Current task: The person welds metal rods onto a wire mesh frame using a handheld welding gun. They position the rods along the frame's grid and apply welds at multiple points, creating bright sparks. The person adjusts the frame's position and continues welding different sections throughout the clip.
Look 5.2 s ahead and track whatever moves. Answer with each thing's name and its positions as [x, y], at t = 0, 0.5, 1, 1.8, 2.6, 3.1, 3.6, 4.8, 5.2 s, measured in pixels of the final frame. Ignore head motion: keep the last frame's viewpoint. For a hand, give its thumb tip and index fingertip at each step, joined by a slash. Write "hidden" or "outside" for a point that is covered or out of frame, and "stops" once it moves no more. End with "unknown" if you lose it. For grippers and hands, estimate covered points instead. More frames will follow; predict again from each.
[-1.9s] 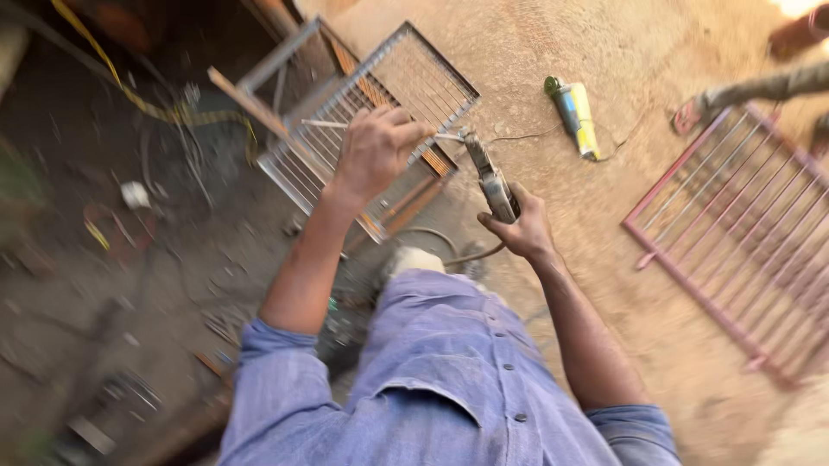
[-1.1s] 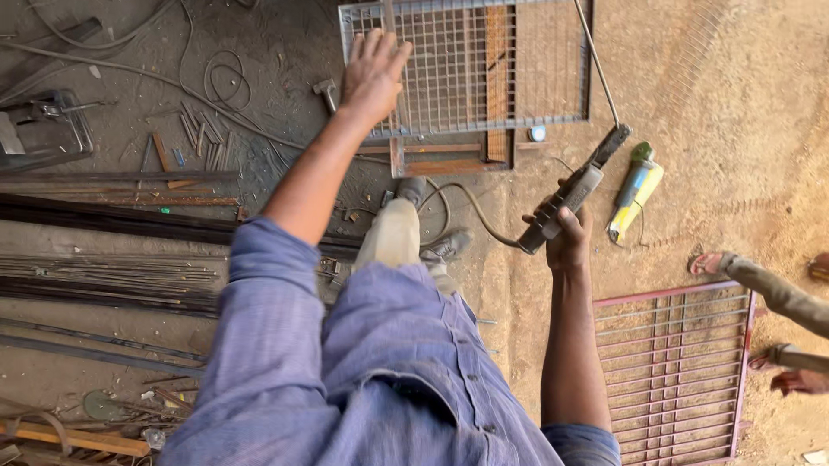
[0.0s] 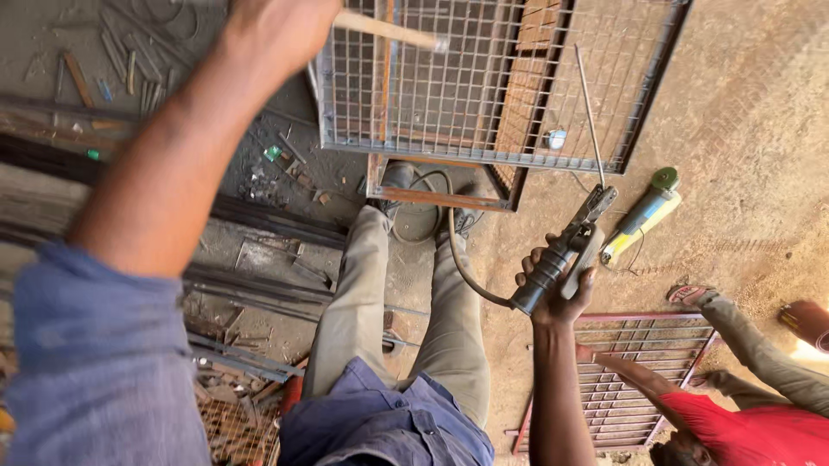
welding electrode holder with rod: [565, 251] [579, 242] [549, 222] [476, 154] [436, 98] [425, 102] stops
long flat metal bar: hidden [314, 89] [343, 127] [377, 114] [377, 110] stops
right hand: [593, 276]/[549, 237] [598, 264]/[563, 226] [563, 244]/[535, 208] [451, 182]/[476, 152] [402, 134]/[454, 94] [394, 144]/[446, 90] stops

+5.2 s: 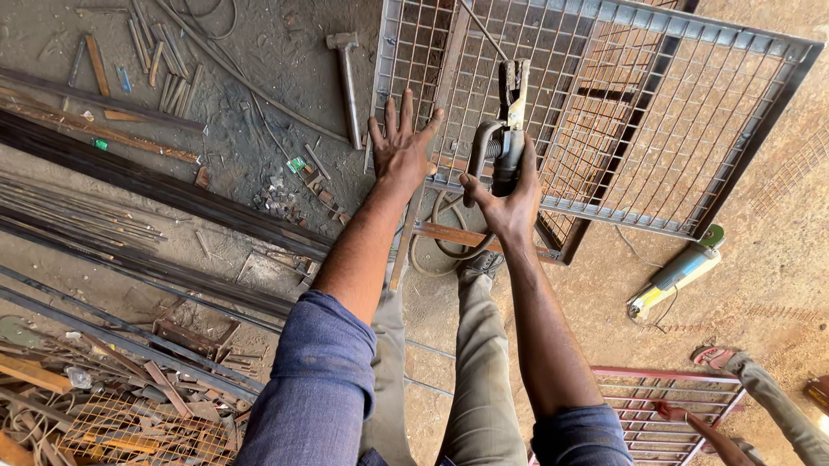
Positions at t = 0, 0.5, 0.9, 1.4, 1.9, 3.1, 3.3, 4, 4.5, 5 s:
welding electrode holder with rod: [508, 140] [503, 136] [502, 136] [503, 137] [545, 172] [589, 199] [590, 201] [589, 179] [576, 168] [564, 154]
long flat metal bar: [430, 133] [429, 134] [429, 133] [429, 137] [429, 138] [456, 178] [462, 169] [467, 163] [469, 147] [469, 142]
left hand: [428, 175]/[439, 112] [427, 171]/[440, 112] [429, 170]/[441, 110] [426, 169]/[440, 110] [430, 173]/[437, 112] [461, 186]/[455, 144] [468, 174]/[463, 137] [468, 166]/[470, 126] [468, 173]/[465, 133] [469, 175]/[463, 120]
right hand: [464, 179]/[530, 135] [457, 175]/[521, 129] [456, 178]/[520, 129] [458, 177]/[523, 128] [520, 203]/[537, 176] [563, 230]/[580, 198] [561, 230]/[583, 198] [545, 214]/[594, 181] [536, 200]/[581, 171] [525, 186]/[576, 156]

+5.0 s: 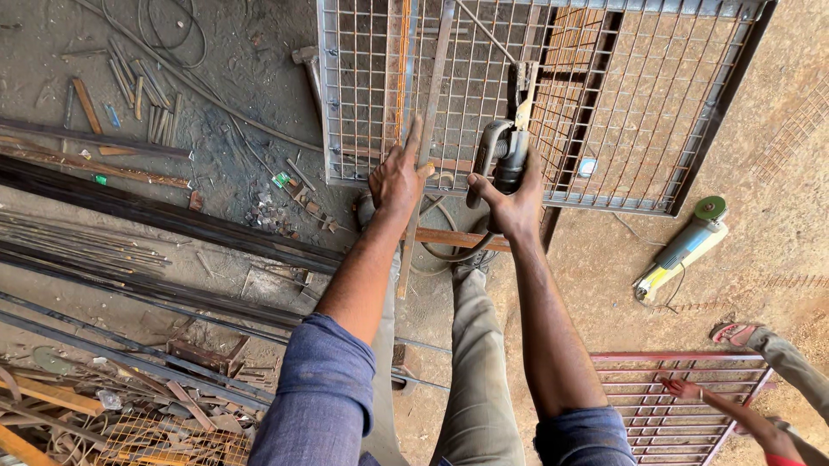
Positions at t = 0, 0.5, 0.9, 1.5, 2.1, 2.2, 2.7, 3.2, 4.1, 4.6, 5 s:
welding electrode holder with rod: [512, 142] [500, 144] [511, 141] [510, 142] [516, 145] [531, 151] [586, 197] [613, 207] [597, 174] [566, 146] [565, 142]
long flat metal bar: [425, 140] [426, 141] [426, 141] [425, 143] [425, 145] [426, 143] [423, 149] [462, 179] [471, 157] [471, 152] [472, 151]
left hand: [431, 172]/[415, 118] [431, 171]/[414, 114] [432, 171]/[414, 112] [432, 172]/[412, 113] [433, 171]/[411, 132] [433, 171]/[414, 161] [432, 167]/[414, 153] [470, 189]/[466, 187] [478, 160]/[461, 156] [479, 162]/[459, 176] [480, 160]/[463, 173]
right hand: [474, 180]/[527, 143] [456, 186]/[510, 147] [471, 178]/[518, 144] [468, 180]/[520, 145] [472, 183]/[525, 147] [489, 189]/[531, 158] [564, 224]/[570, 200] [588, 238]/[597, 204] [560, 204]/[588, 174] [528, 181]/[561, 152] [527, 176]/[566, 143]

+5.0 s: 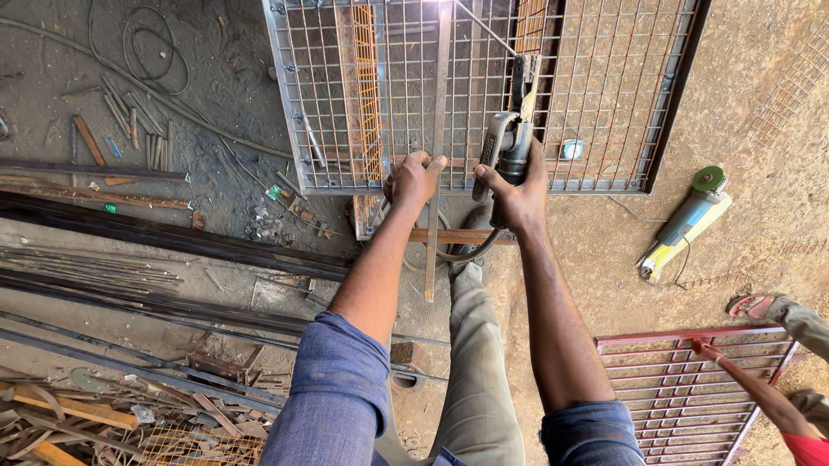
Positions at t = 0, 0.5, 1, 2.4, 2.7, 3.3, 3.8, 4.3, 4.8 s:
welding electrode holder with rod: [516, 135] [514, 135] [513, 136] [616, 198] [628, 206] [620, 195] [586, 151] [573, 138] [576, 137]
long flat metal bar: [437, 150] [437, 151] [437, 152] [434, 157] [450, 193] [480, 170] [477, 153] stops
left hand: [445, 159]/[431, 173] [445, 160]/[430, 172] [445, 159]/[429, 170] [443, 159]/[435, 164] [456, 190]/[456, 199] [490, 154]/[489, 168] [485, 161]/[469, 165] [487, 160]/[474, 164] [488, 160]/[476, 167]
right hand: [480, 171]/[519, 135] [478, 171]/[517, 135] [478, 172]/[516, 135] [577, 234]/[605, 198] [589, 242]/[620, 203] [582, 226]/[613, 191] [552, 185]/[585, 157] [544, 167]/[573, 143] [556, 162]/[574, 140]

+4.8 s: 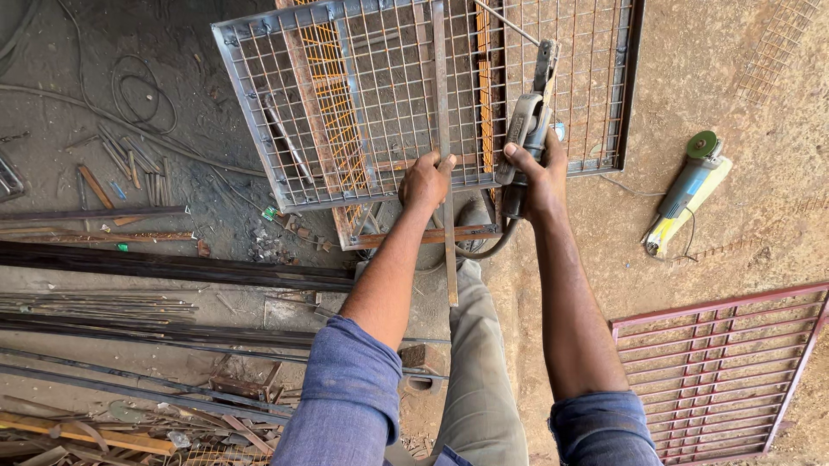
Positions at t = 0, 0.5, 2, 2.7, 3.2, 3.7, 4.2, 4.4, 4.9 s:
welding electrode holder with rod: [528, 126] [528, 128] [542, 134] [598, 320] [670, 285] [710, 194] [700, 164] [691, 162] [680, 158]
long flat metal bar: [446, 153] [446, 154] [444, 154] [444, 155] [443, 156] [484, 179] [494, 167] [488, 171] [481, 170]
left hand: [454, 158]/[445, 166] [455, 160]/[438, 157] [453, 158]/[439, 158] [454, 156]/[443, 160] [450, 156]/[447, 158] [487, 176]/[488, 188] [502, 147]/[489, 156] [496, 155]/[485, 165] [487, 163]/[484, 175]
right hand: [510, 153]/[530, 128] [509, 154]/[526, 133] [516, 167]/[540, 135] [602, 346]/[589, 299] [680, 328]/[651, 262] [690, 231]/[689, 196] [678, 201]/[677, 170] [670, 197]/[669, 169] [661, 191]/[660, 164]

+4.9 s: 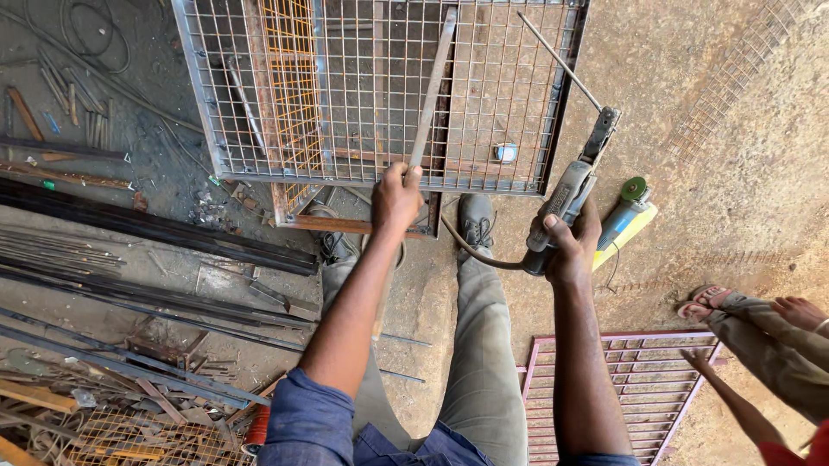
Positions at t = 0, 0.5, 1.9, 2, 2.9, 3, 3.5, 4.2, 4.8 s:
welding electrode holder with rod: [571, 193] [546, 165] [519, 135] [519, 135] [542, 155] [554, 164] [577, 188] [578, 163] [561, 146]
long flat metal bar: [413, 172] [433, 157] [433, 151] [432, 151] [431, 155] [432, 154] [439, 187] [473, 174] [476, 146]
left hand: [419, 166]/[416, 177] [439, 164]/[424, 168] [437, 165]/[417, 171] [436, 166]/[416, 171] [436, 166]/[416, 171] [436, 165]/[416, 170] [444, 191]/[445, 196] [479, 175]/[478, 182] [478, 167]/[464, 165]
right hand: [550, 219]/[559, 196] [518, 190]/[542, 166] [492, 162]/[525, 129] [492, 162]/[524, 129] [517, 181]/[543, 151] [528, 190]/[551, 161] [553, 211]/[572, 183] [550, 191]/[579, 161] [534, 172]/[559, 147]

